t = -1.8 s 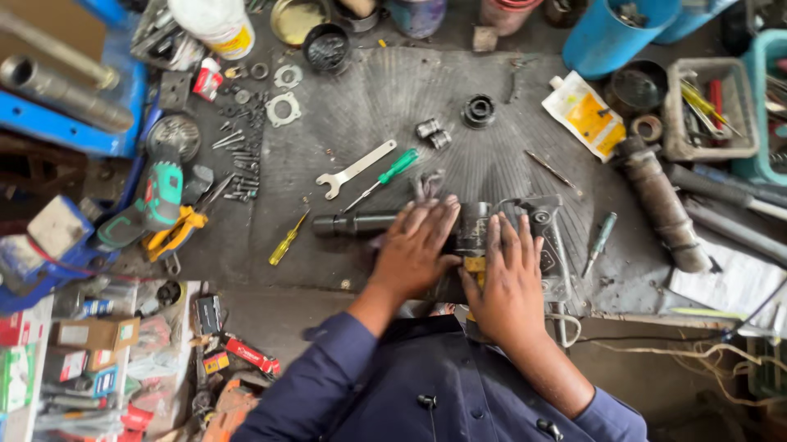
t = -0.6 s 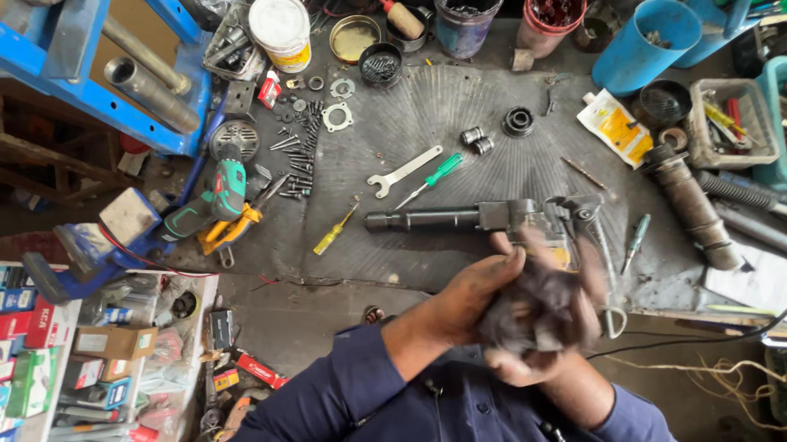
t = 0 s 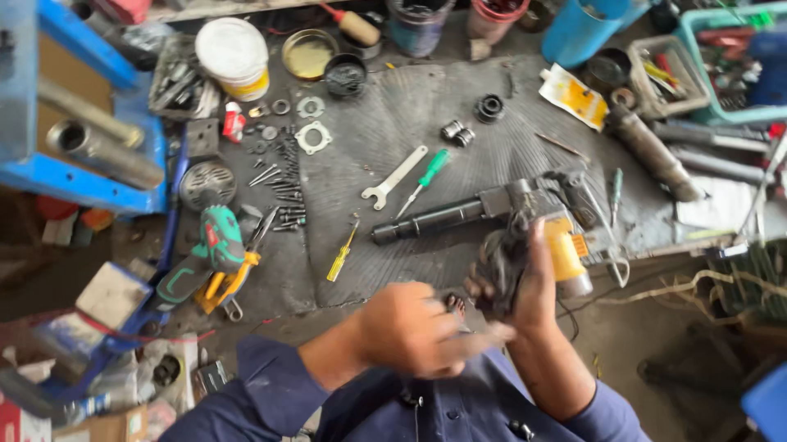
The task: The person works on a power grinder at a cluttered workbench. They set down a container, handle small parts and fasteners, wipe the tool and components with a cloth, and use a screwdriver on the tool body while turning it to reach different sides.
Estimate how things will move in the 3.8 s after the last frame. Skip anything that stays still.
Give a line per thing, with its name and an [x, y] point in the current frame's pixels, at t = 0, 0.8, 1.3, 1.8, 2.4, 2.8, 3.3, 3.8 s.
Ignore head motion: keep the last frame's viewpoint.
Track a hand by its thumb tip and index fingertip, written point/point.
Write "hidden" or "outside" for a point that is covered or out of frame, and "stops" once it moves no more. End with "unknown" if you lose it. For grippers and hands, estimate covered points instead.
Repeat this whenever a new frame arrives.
dirty purple-grey cloth: [502, 264] [320, 222] [305, 208] [378, 234] [472, 172] [548, 203] [481, 226] [563, 215]
left hand: [473, 350]/[496, 307] [331, 221]/[328, 209] [314, 218]/[317, 205] [396, 238]/[375, 217] [488, 166]/[477, 162] [558, 247]/[579, 231] [471, 237]/[456, 225] [554, 242]/[562, 228]
right hand: [540, 223]/[487, 239] [495, 331]/[479, 300] [478, 337]/[475, 320] [519, 273]/[543, 240] [569, 281]/[583, 247] [589, 267]/[583, 227] [584, 288]/[598, 256] [621, 314]/[624, 302]

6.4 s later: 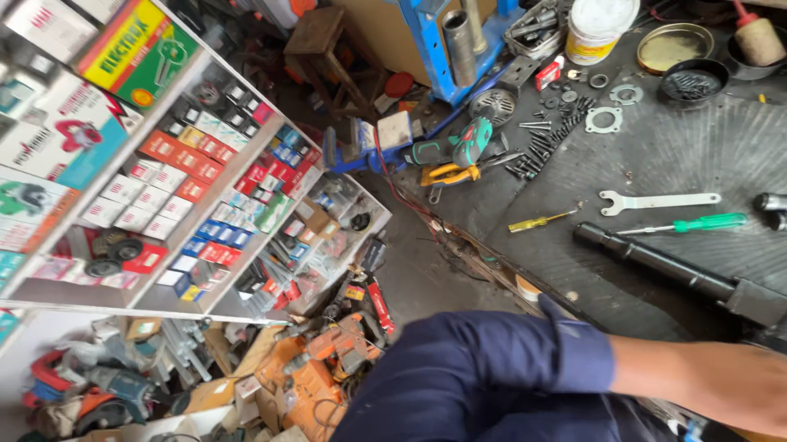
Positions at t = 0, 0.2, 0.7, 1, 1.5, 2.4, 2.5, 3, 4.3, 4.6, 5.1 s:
yellow and black power tool: [765, 307] [765, 307] outside [782, 394] outside outside outside outside outside outside outside
dirty purple-grey cloth: hidden hidden [660, 275] [636, 300] [643, 278] outside outside [740, 348] [667, 312] [601, 260] [618, 277]
left hand: outside [695, 348]/[731, 349] [639, 293]/[677, 256] [621, 299]/[658, 281] [631, 286]/[667, 276] [785, 371]/outside outside [708, 351]/[740, 350] [639, 303]/[679, 301] [574, 253]/[602, 244] [592, 277]/[623, 271]

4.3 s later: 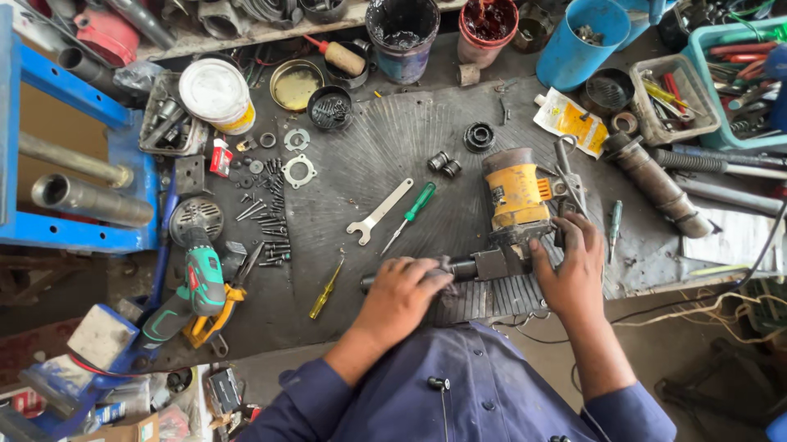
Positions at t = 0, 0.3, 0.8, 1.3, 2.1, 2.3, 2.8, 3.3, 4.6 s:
dirty purple-grey cloth: [445, 285] [384, 282] [405, 289] [364, 274] [419, 309] [434, 291] [430, 291] [485, 275] [505, 267]
left hand: [428, 291]/[444, 274] [364, 293]/[374, 272] [390, 304]/[402, 284] [361, 290]/[359, 271] [401, 305]/[418, 291] [423, 294]/[439, 283] [420, 294]/[437, 284] [475, 286]/[493, 275] [515, 297]/[512, 277]
right hand: [537, 244]/[556, 222] [535, 245]/[556, 215] [571, 206]/[595, 207] [561, 215]/[598, 216] [554, 212]/[594, 210] [554, 215]/[595, 210] [552, 221]/[591, 207] [546, 244]/[571, 185] [536, 244]/[568, 187]

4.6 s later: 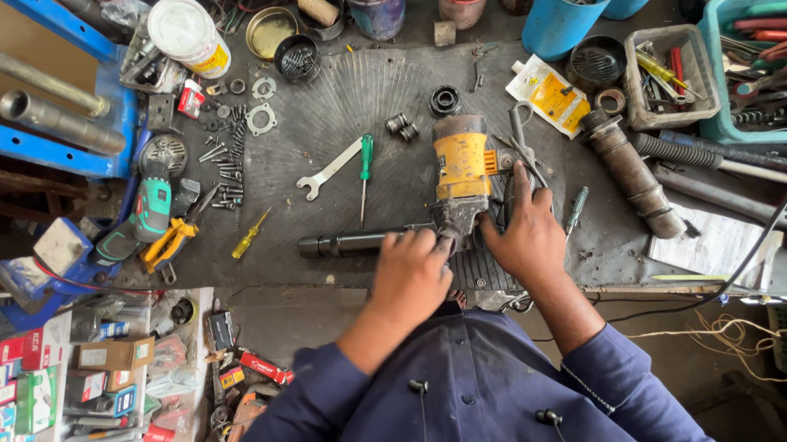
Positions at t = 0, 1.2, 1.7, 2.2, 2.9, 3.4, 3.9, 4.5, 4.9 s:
yellow and black power tool: [462, 211] [465, 210] [463, 209] [466, 212] [476, 211] [466, 216] [471, 247] [469, 273] [460, 248]
dirty purple-grey cloth: [445, 239] [440, 213] [347, 233] [341, 227] [227, 194] [274, 131] stops
left hand: [444, 269]/[445, 249] [413, 222]/[438, 212] [350, 246]/[359, 234] [364, 263]/[368, 225] [264, 195]/[261, 196] [381, 258]/[382, 218] [464, 285]/[460, 190] [486, 310]/[482, 237] [476, 302]/[496, 299]
right hand: [482, 220]/[523, 162] [496, 221]/[524, 165] [496, 216]/[524, 162] [501, 221]/[530, 166] [507, 215]/[556, 180] [512, 207]/[564, 199] [510, 246]/[591, 234] [726, 204]/[712, 207] [627, 267]/[605, 295]

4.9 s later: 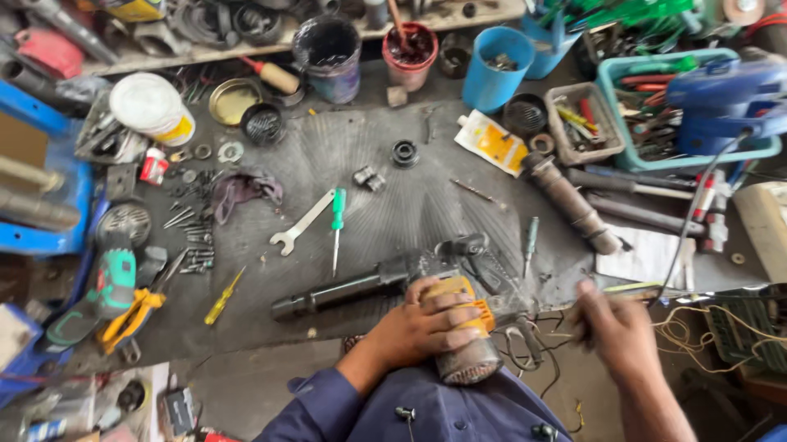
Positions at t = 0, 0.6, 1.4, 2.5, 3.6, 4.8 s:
yellow and black power tool: [437, 285] [446, 288] [440, 262] [428, 274] stops
round black metal cap: [405, 153] [405, 153] [405, 153] [403, 156] [410, 229] [409, 211]
left hand: [458, 334]/[475, 329] [409, 332]/[424, 318] [345, 299]/[340, 263] [417, 180]/[378, 113] [368, 247]/[384, 198] [309, 90]/[312, 56]
right hand: [581, 284]/[567, 312] [478, 286]/[488, 269] [458, 242]/[488, 217] [453, 231]/[474, 207] [427, 238]/[409, 212] [415, 224]/[416, 197]

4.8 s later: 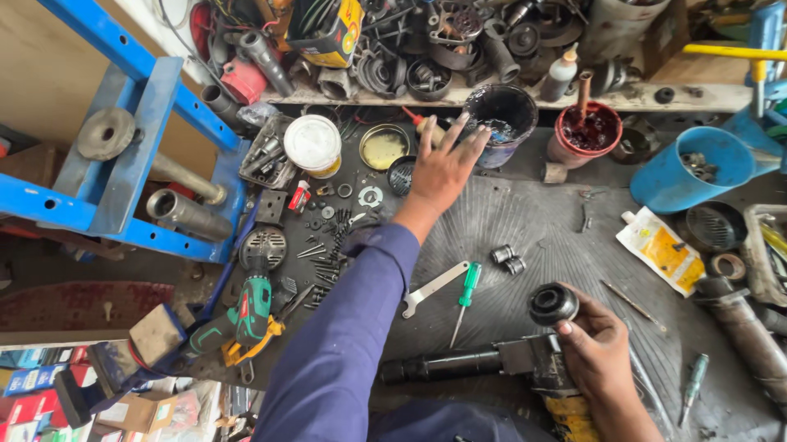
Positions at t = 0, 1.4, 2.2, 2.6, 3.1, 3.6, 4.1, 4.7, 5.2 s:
dirty purple-grey cloth: [360, 238] [555, 318] [511, 328] [496, 281] [503, 314] [499, 328] [528, 301] [474, 283] [502, 302]
round black metal cap: [552, 304] [560, 321] [544, 329] [537, 321] [535, 329] [549, 306] [541, 313] [523, 309] [534, 306]
left hand: [471, 153]/[487, 125] [543, 339]/[543, 307] [497, 321]/[516, 315] [486, 293]/[499, 282] [490, 303]/[501, 291] [494, 306]/[503, 291] [506, 308]/[518, 290] [477, 283]/[487, 263] [499, 317]/[502, 304]
right hand: [562, 326]/[560, 287] [547, 349]/[570, 304] [554, 365]/[553, 313] [544, 352]/[550, 304] [535, 355]/[538, 307] [551, 338]/[559, 289] [533, 348]/[539, 301] [529, 340]/[540, 289] [530, 339]/[538, 289]

